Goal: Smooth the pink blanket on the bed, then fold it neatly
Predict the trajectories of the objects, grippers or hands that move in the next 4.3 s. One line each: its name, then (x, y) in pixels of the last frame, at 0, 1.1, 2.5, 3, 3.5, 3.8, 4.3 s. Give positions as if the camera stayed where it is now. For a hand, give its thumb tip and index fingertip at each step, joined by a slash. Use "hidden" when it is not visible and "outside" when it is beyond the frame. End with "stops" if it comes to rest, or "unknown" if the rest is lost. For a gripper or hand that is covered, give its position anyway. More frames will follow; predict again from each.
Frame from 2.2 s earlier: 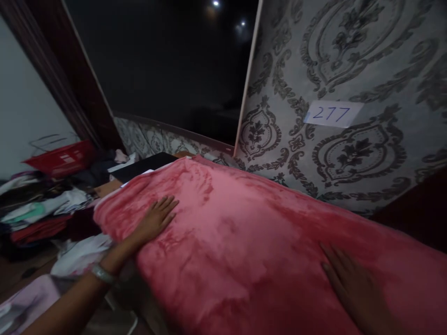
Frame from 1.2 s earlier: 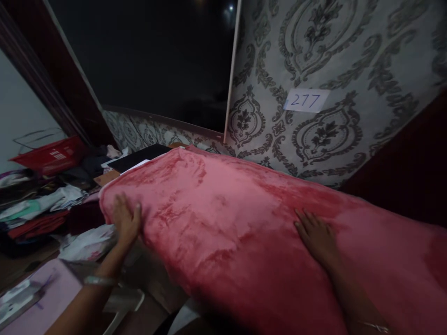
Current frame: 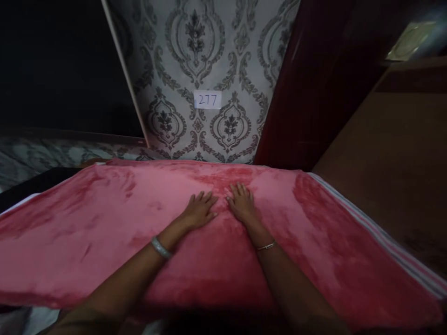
pink plush blanket: (206, 223) (204, 209) (203, 214) (197, 218) (196, 221) stops
left hand: (215, 214)/(215, 197) (217, 184)/(219, 176) (224, 209)/(226, 196) (157, 212)/(158, 200) (192, 243)/(193, 224) (201, 269)/(203, 241) unknown
right hand: (227, 197)/(230, 186) (228, 187)/(226, 179) (226, 204)/(224, 192) (305, 221)/(307, 211) (238, 252)/(236, 228) (235, 269)/(237, 241) (280, 265)/(277, 240)

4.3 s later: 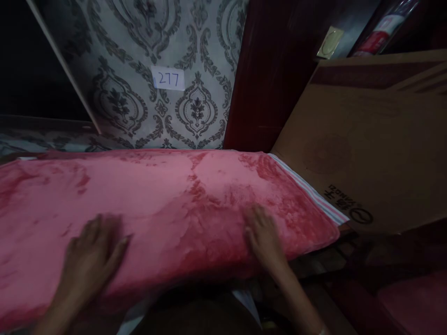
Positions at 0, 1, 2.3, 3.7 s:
pink plush blanket: (168, 209) (178, 208) (176, 200) (176, 201)
right hand: (246, 229)/(243, 211) (217, 177)/(219, 170) (188, 192)/(180, 183) (221, 207)/(217, 190)

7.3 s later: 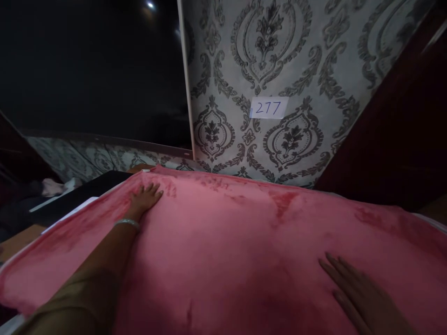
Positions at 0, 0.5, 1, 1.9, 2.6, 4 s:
pink plush blanket: (244, 261) (244, 248) (243, 249) (244, 249) (249, 255) (248, 245)
left hand: (161, 192)/(159, 186) (151, 174)/(143, 176) (207, 201)/(209, 191) (209, 194)/(207, 187) (218, 189)/(213, 177) (252, 209)/(248, 196)
right hand: (334, 298)/(322, 263) (338, 297)/(324, 264) (332, 292)/(319, 262) (330, 285)/(317, 256) (327, 281)/(313, 254) (417, 239)/(413, 230)

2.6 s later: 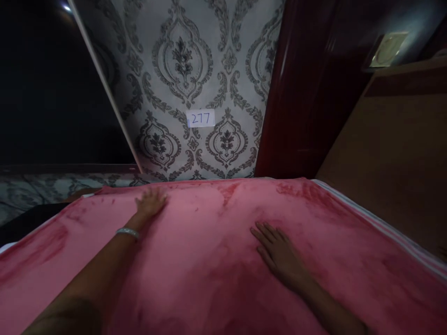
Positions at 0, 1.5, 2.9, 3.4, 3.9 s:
pink plush blanket: (203, 249) (204, 241) (205, 261) stops
left hand: (171, 199)/(165, 188) (203, 209)/(201, 199) (188, 294)/(187, 258) (168, 316)/(172, 278) (153, 302)/(155, 265)
right hand: (257, 247)/(249, 230) (305, 199)/(306, 194) (271, 284)/(263, 252) (293, 293)/(283, 263) (324, 284)/(317, 257)

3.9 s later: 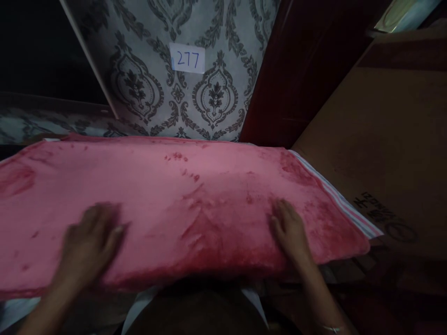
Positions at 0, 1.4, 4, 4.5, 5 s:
left hand: (134, 226)/(134, 202) (164, 172)/(158, 163) (139, 174)/(131, 163) (185, 180)/(185, 170) (187, 179)/(186, 168)
right hand: (272, 217)/(273, 202) (186, 186)/(180, 174) (214, 174)/(215, 163) (256, 169)/(259, 163) (303, 190)/(307, 184)

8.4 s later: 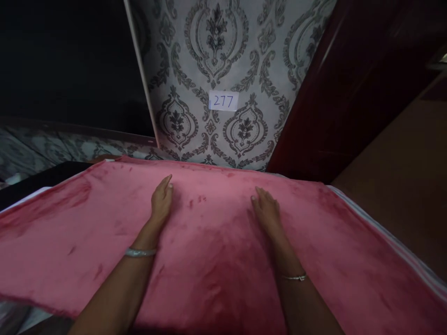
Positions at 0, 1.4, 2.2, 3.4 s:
pink plush blanket: (206, 233) (211, 225) (220, 209) (221, 221)
left hand: (171, 186)/(170, 177) (192, 184)/(190, 177) (223, 198)/(221, 188) (226, 193)/(224, 185)
right hand: (254, 198)/(255, 190) (321, 219)/(321, 208) (313, 191)/(314, 185) (352, 260)/(356, 246)

